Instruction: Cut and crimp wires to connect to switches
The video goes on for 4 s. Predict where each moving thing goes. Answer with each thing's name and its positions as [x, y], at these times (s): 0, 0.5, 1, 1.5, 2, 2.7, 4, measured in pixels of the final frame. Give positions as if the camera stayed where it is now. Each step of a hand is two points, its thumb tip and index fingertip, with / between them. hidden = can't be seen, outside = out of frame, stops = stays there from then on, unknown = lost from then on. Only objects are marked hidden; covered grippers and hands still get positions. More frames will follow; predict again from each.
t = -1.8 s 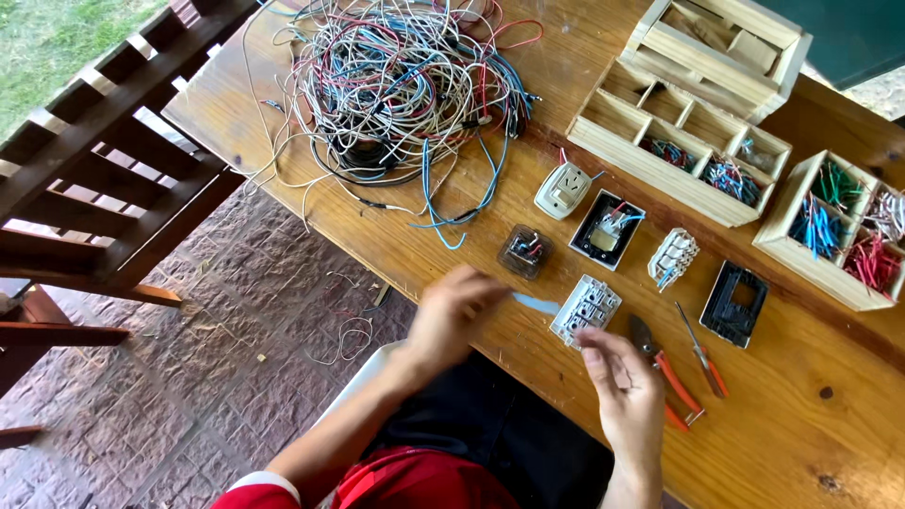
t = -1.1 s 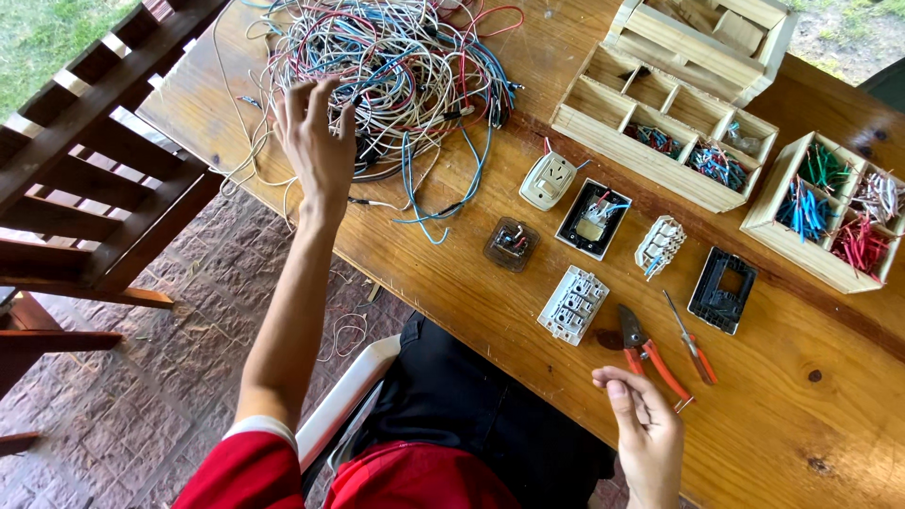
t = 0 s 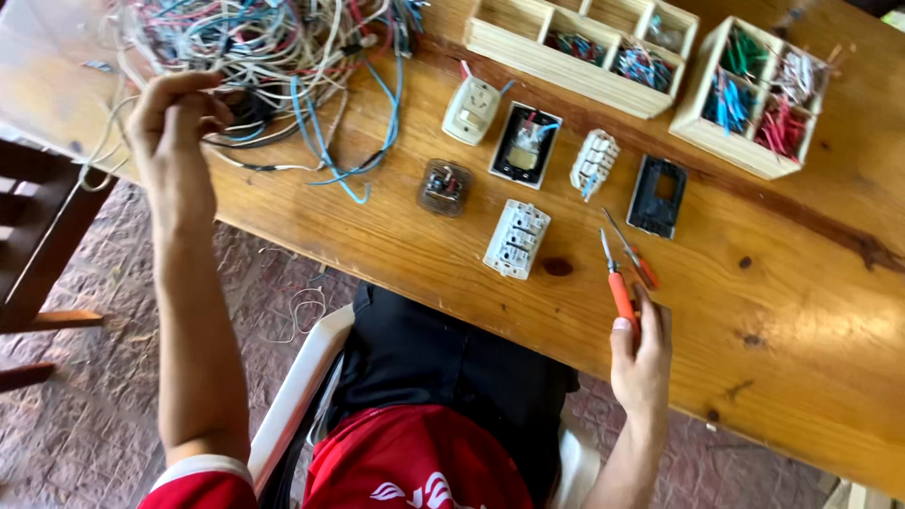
orange-handled pruning shears: [618, 286] [659, 303] [594, 297] [566, 294] [570, 292] [581, 291] [566, 311]
long white wire: hidden [266, 133] [503, 214] [523, 238] [534, 235] [530, 233] [531, 262]
left hand: [199, 100]/[220, 80] [286, 162]/[304, 124] [479, 176]/[493, 139] [529, 230]/[536, 222] [522, 234]/[537, 210] [522, 239]/[523, 237] [533, 263]/[539, 286]
right hand: [625, 321]/[639, 285] [666, 351]/[632, 295] [562, 339]/[582, 271] [530, 319]/[585, 267] [538, 309]/[590, 268] [554, 309]/[585, 276] [544, 338]/[557, 291]

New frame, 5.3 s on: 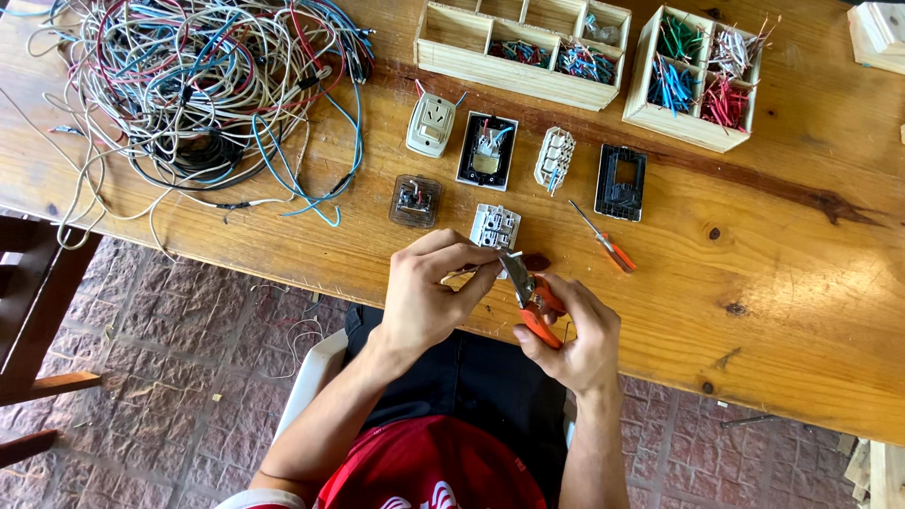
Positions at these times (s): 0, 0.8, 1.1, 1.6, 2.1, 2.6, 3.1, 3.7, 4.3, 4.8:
orange-handled pruning shears: [532, 300] [532, 302] [529, 292] [539, 305] [532, 317] [688, 271] [596, 246] [573, 257] stops
long white wire: [481, 260] [478, 263] [470, 253] [470, 256] [479, 296] [502, 297] [471, 311] [469, 297] [463, 218] [440, 178]
left hand: [497, 261]/[500, 254] [504, 262]/[495, 257] [507, 259]/[472, 256] [515, 270]/[530, 265] [502, 281]/[503, 272] [548, 294]/[549, 291] [512, 246]/[515, 241] [519, 245]/[523, 244] [469, 212]/[497, 201] [442, 182]/[479, 165]
right hand: [516, 323]/[539, 279] [519, 331]/[511, 285] [518, 321]/[522, 276] [536, 340]/[518, 304] [534, 350]/[511, 314] [634, 261]/[652, 252] [558, 252]/[588, 258] [522, 262]/[535, 225] [555, 35]/[560, 30] [550, 80]/[550, 72]

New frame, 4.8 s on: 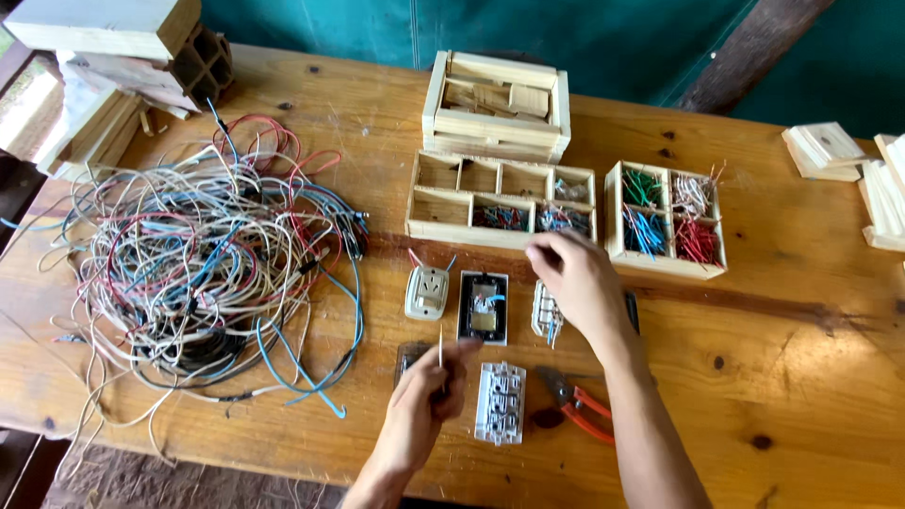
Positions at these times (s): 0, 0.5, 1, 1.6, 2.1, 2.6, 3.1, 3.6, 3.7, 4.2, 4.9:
orange-handled pruning shears: [577, 404] [572, 396] [589, 420] [545, 426] [517, 449] [512, 453] [510, 455] [524, 475] [560, 452] [564, 454] [528, 455]
long white wire: [440, 356] outside outside outside outside outside outside outside stops
short white wire piece: hidden hidden hidden hidden hidden hidden hidden [483, 397] [481, 381] [469, 410] [477, 421]
left hand: [443, 371]/[477, 347] [445, 381]/[475, 371] [443, 409]/[465, 400] [449, 401]/[470, 395] [465, 406]/[480, 406] [472, 410]/[490, 386] [491, 422]/[502, 436] [480, 398]/[496, 409] [476, 398]/[492, 399] [489, 412]/[486, 414] [505, 419]/[502, 402]
right hand: [532, 256]/[531, 246] [576, 431]/[592, 394] [585, 459]/[567, 423] [557, 470]/[543, 422] [505, 498]/[513, 435] [509, 488]/[519, 450] [511, 488]/[517, 461] [518, 505]/[513, 463] [541, 483]/[545, 433] outside/[546, 444] [519, 502]/[527, 439]

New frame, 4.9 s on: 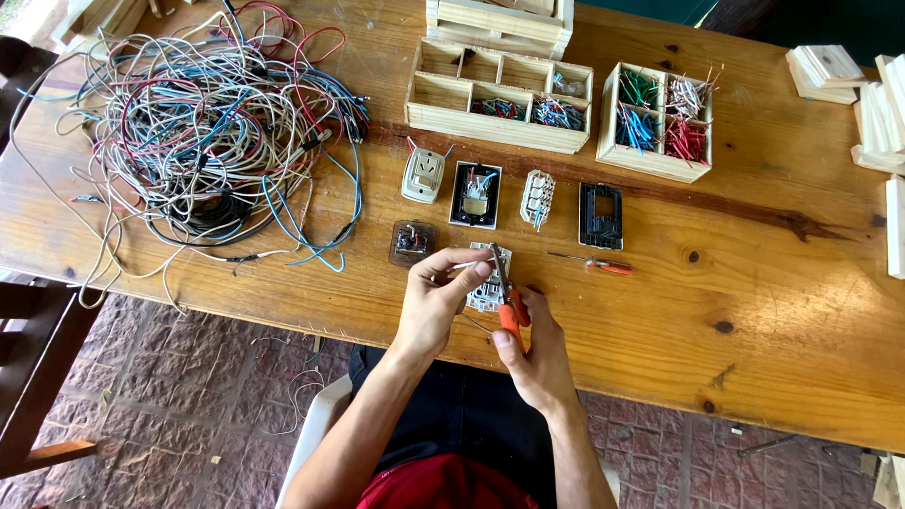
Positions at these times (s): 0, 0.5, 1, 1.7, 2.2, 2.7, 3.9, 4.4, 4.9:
orange-handled pruning shears: [509, 303] [512, 302] [509, 310] [511, 316] [557, 296] [620, 282] hidden hidden [577, 300]
short white wire piece: [464, 266] [475, 261] [475, 267] [475, 286] [472, 279] [489, 286] [504, 269] [509, 277] [445, 275]
left hand: [490, 264]/[488, 251] [483, 266]/[487, 265] [480, 271]/[485, 275] [481, 281]/[485, 306] [473, 265]/[490, 296] [486, 276]/[502, 306] [497, 265]/[499, 301] [505, 275]/[503, 279] [447, 281]/[451, 269]
right hand: [497, 331]/[509, 292] [500, 329]/[514, 289] [500, 338]/[517, 296] [504, 348]/[515, 302] [550, 335]/[533, 279] [597, 317]/[585, 259] [507, 280]/[513, 257] [521, 279]/[509, 295] [568, 208]/[562, 238]

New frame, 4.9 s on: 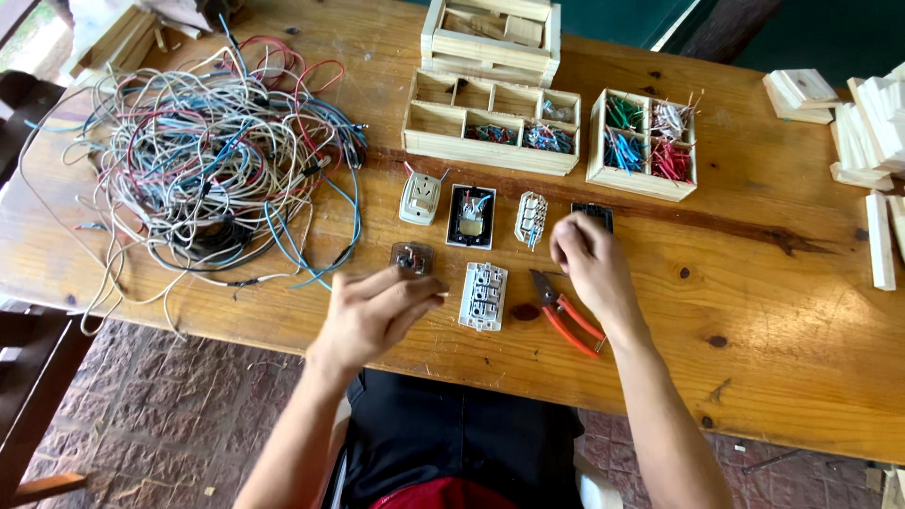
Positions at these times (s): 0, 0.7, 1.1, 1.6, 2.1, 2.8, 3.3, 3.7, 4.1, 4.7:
short white wire piece: [440, 294] [464, 314] [436, 253] [461, 259] [489, 275] [469, 277] [478, 287] [504, 290] [533, 305] [534, 278]
left hand: [442, 300]/[446, 288] [464, 308]/[469, 321] [426, 252]/[420, 283] [452, 262]/[464, 283] [478, 279]/[473, 266] [490, 275]/[491, 260] [485, 292]/[491, 281] [420, 297]/[432, 277] [363, 290]/[370, 270] [496, 325]/[484, 270]
right hand: [558, 228]/[553, 257] [492, 125]/[495, 124] [493, 134]/[492, 133] [469, 252]/[467, 245] [513, 270]/[511, 265] [491, 300]/[486, 293] [477, 310]/[485, 274] [507, 305]/[505, 286] [534, 310]/[534, 302] [520, 283]/[527, 276]

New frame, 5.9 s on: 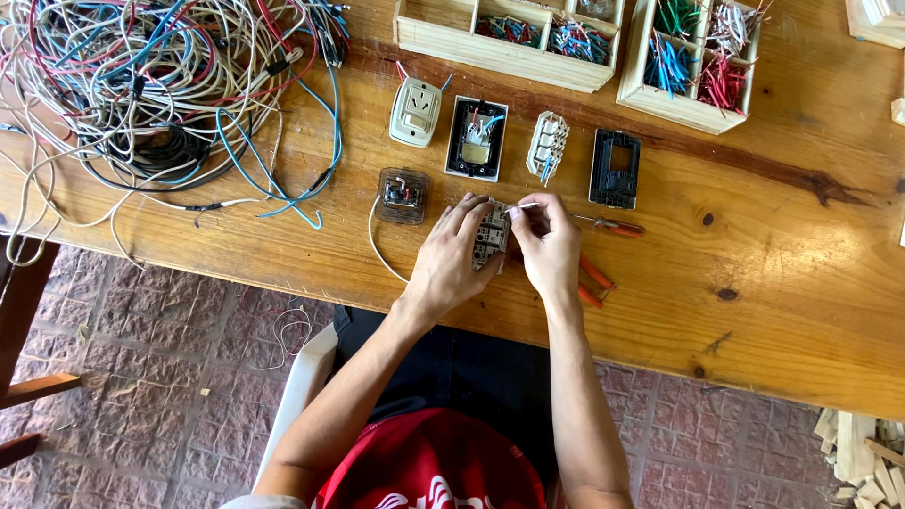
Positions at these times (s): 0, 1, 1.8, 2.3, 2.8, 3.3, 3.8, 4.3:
right hand: [516, 209]/[521, 203] [508, 207]/[512, 207] [503, 210]/[510, 208] [497, 202]/[511, 209] stops

